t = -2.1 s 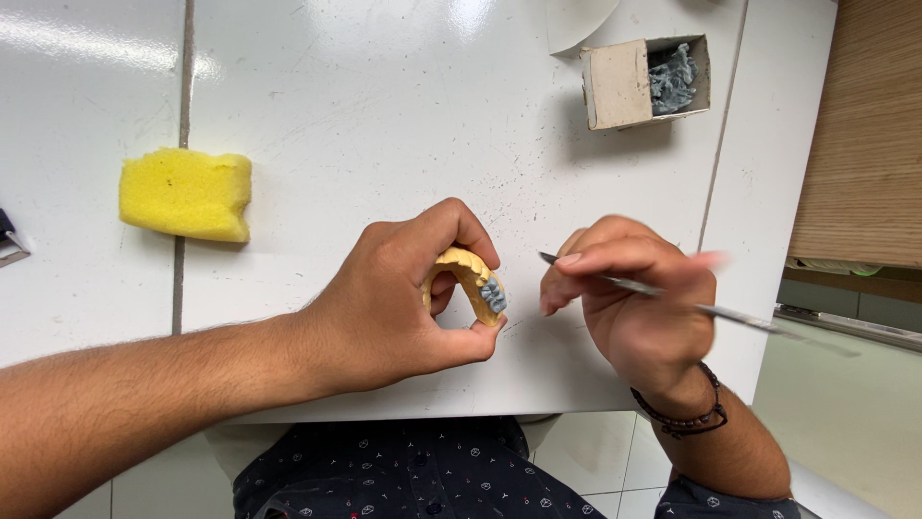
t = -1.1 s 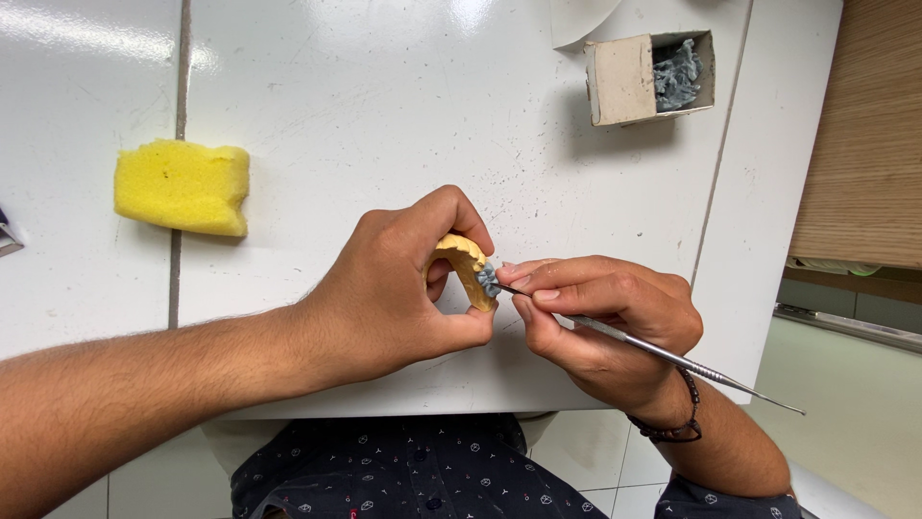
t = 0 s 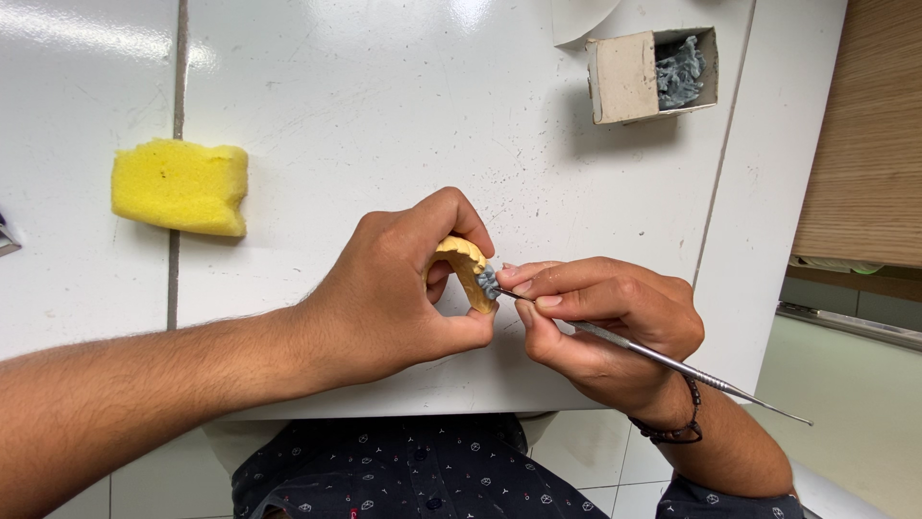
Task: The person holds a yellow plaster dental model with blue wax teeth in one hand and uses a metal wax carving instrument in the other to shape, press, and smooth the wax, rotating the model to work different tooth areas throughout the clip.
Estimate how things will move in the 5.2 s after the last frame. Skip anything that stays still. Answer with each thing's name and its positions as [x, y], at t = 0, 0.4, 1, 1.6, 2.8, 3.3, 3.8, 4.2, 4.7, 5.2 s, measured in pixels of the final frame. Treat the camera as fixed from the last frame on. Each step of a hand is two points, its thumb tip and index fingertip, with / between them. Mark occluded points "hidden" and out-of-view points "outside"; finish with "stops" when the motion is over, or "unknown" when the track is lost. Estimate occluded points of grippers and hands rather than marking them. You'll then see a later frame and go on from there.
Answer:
left hand: [486, 317]/[475, 259] [487, 320]/[475, 264] [486, 320]/[475, 265] [494, 317]/[477, 253] [516, 310]/[478, 243] [510, 307]/[475, 244] [510, 306]/[476, 243] [510, 308]/[477, 247] [511, 310]/[477, 248] [494, 318]/[476, 259]
right hand: [524, 301]/[548, 302] [522, 302]/[550, 303] [519, 305]/[546, 305] [550, 301]/[586, 295] [539, 293]/[574, 288] [530, 291]/[564, 290] [530, 291]/[564, 292] [533, 290]/[567, 289] [528, 292]/[564, 293] [534, 305]/[567, 301]

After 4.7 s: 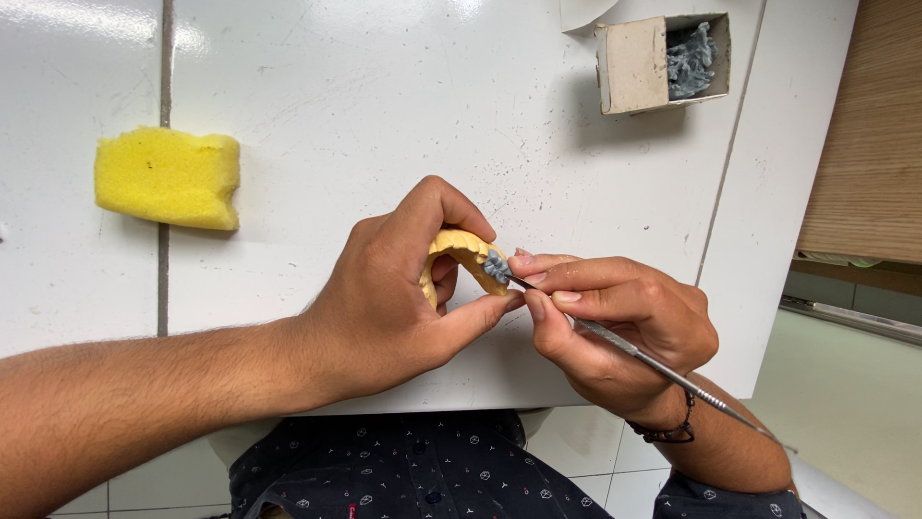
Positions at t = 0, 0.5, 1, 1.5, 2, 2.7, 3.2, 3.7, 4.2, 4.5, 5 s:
yellow plaster dental model with blue wax teeth: [468, 252] [470, 259] [470, 261] [469, 263] [468, 263] [469, 254] [468, 254] [468, 254] [468, 263] [463, 268] [466, 341]
metal wax carving instrument: [644, 358] [655, 358] [652, 364] [655, 366] [654, 367] [649, 360] [647, 364] [650, 364] [655, 378] [681, 357] [677, 337]
left hand: [513, 306]/[478, 242] [494, 313]/[477, 253] [491, 313]/[476, 256] [491, 315]/[475, 259] [491, 315]/[476, 259] [503, 298]/[476, 243] [506, 302]/[477, 245] [503, 302]/[477, 243] [505, 314]/[477, 252] [505, 321]/[474, 256] [515, 398]/[491, 319]
right hand: [530, 288]/[567, 289] [536, 301]/[570, 298] [523, 309]/[559, 305] [522, 309]/[561, 309] [525, 309]/[565, 311] [534, 293]/[573, 295] [531, 295]/[569, 298] [532, 298]/[569, 301] [595, 353]/[572, 307] [640, 310]/[601, 253] [627, 286]/[603, 257]

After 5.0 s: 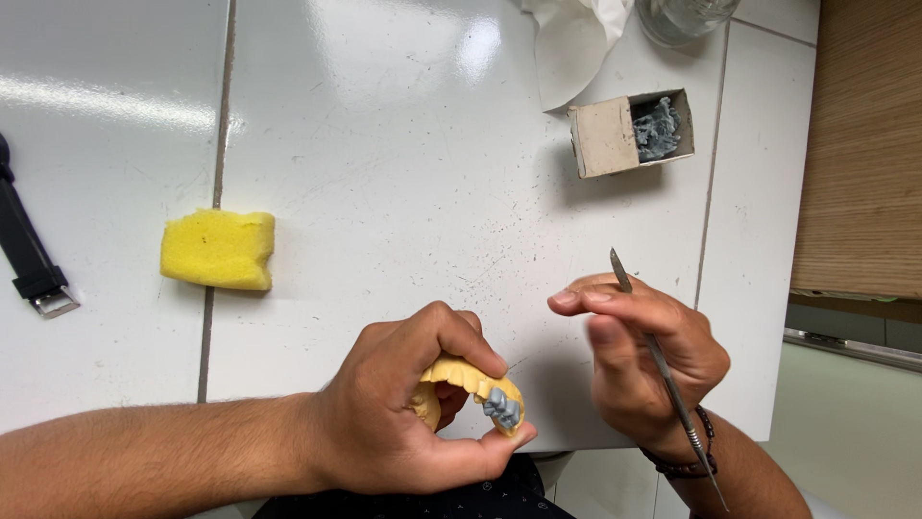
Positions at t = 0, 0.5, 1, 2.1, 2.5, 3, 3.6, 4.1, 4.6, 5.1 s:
yellow plaster dental model with blue wax teeth: [470, 383] [479, 297] [478, 315] [484, 320] [482, 315] [481, 294] [470, 239] [472, 266] [468, 282] [471, 291]
metal wax carving instrument: [667, 375] [632, 371] [623, 415] [726, 402] [608, 415] [660, 434] [659, 274] [645, 335] [639, 363] [642, 370]
left hand: [518, 439]/[491, 362] [482, 317]/[475, 282] [488, 333]/[472, 300] [488, 338]/[471, 309] [492, 338]/[470, 302] [488, 309]/[473, 279] [481, 255]/[498, 224] [510, 313]/[503, 257] [498, 297]/[494, 260] [510, 336]/[501, 279]
right hand: [617, 328]/[594, 302] [555, 319]/[569, 308] [537, 339]/[562, 337] [655, 306]/[613, 259] [576, 418]/[541, 343] [651, 424]/[563, 342] [575, 231]/[571, 203] [547, 289]/[568, 282] [536, 308]/[560, 302] [537, 311]/[565, 304]

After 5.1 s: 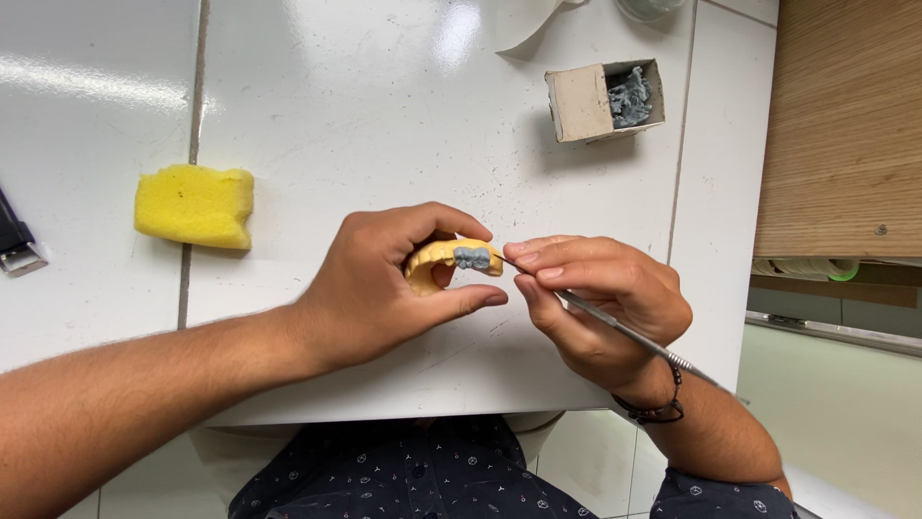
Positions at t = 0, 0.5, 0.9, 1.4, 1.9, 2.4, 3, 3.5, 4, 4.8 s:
yellow plaster dental model with blue wax teeth: [452, 257] [443, 255] [449, 245] [447, 241] [463, 198] [459, 179] [454, 180] [451, 189] stops
metal wax carving instrument: [617, 324] [617, 316] [613, 318] [588, 296] [592, 276] [574, 255] stops
left hand: [491, 300]/[482, 245] [489, 293]/[447, 265] [490, 280]/[456, 234] [487, 298]/[455, 226] [465, 261]/[469, 171] [458, 242]/[469, 144] [451, 238]/[466, 155] [449, 246]/[471, 165] [446, 248]/[479, 165] [445, 244]/[480, 163]
right hand: [517, 274]/[544, 264] [521, 276]/[535, 264] [523, 270]/[535, 258] [509, 261]/[513, 221] [503, 231]/[534, 195] [492, 213]/[518, 178] [489, 214]/[513, 181] stops

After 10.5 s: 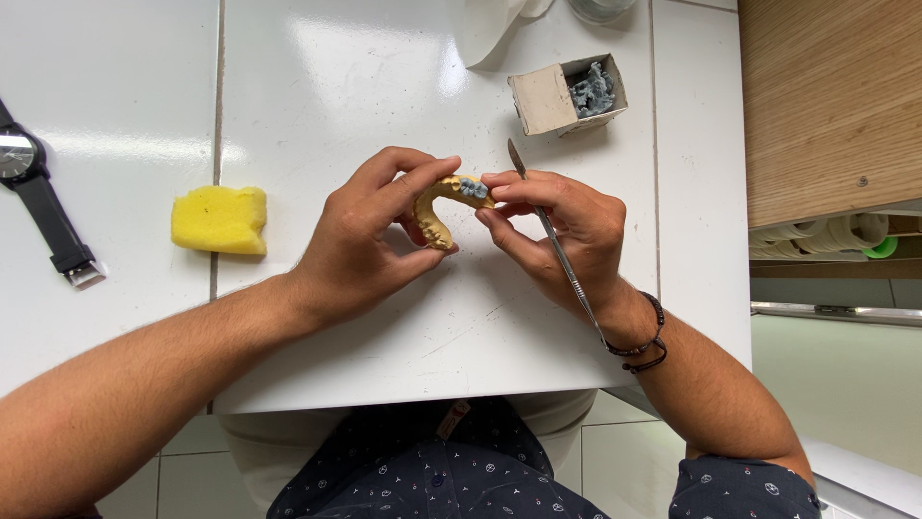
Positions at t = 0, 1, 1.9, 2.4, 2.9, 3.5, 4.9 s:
left hand: [444, 246]/[463, 163] [446, 248]/[463, 164] [444, 248]/[464, 165] [444, 247]/[464, 164] [445, 248]/[464, 165] [446, 247]/[462, 162] [446, 243]/[446, 135]

